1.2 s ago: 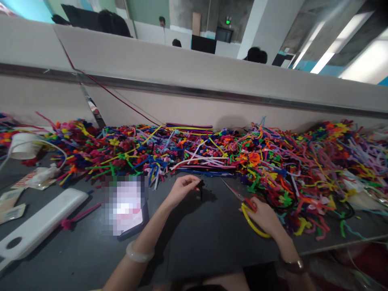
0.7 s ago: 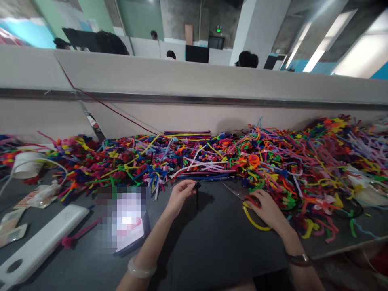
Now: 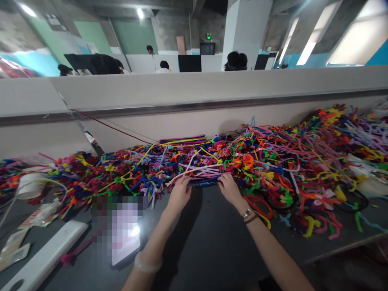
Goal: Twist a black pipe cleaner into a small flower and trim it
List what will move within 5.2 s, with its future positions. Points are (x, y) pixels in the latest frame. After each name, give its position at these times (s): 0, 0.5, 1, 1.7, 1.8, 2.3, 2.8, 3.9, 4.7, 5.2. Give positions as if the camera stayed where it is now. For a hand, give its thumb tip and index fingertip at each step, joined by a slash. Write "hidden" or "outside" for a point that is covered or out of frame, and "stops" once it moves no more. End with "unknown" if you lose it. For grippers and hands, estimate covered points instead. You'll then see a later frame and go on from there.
bunch of straight colored pipe cleaners: (204, 177) (205, 174) (162, 134) (186, 157) (191, 154) (212, 173) (209, 173) (195, 183) (200, 182) (200, 180)
left hand: (188, 186)/(192, 178) (192, 179)/(196, 176) (173, 151)/(171, 147) (189, 165)/(188, 164) (193, 167)/(192, 165) (200, 179)/(204, 175) (202, 191)/(199, 173) (166, 210)/(172, 209) (188, 201)/(195, 194) (196, 200)/(199, 189)
right hand: (220, 182)/(217, 182) (230, 175)/(228, 175) (232, 175)/(230, 174) (230, 176)/(228, 176) (230, 176)/(228, 176) (230, 177)/(228, 174) (226, 173)/(225, 171) (219, 182)/(213, 175) (218, 184)/(211, 179) (222, 182)/(215, 175)

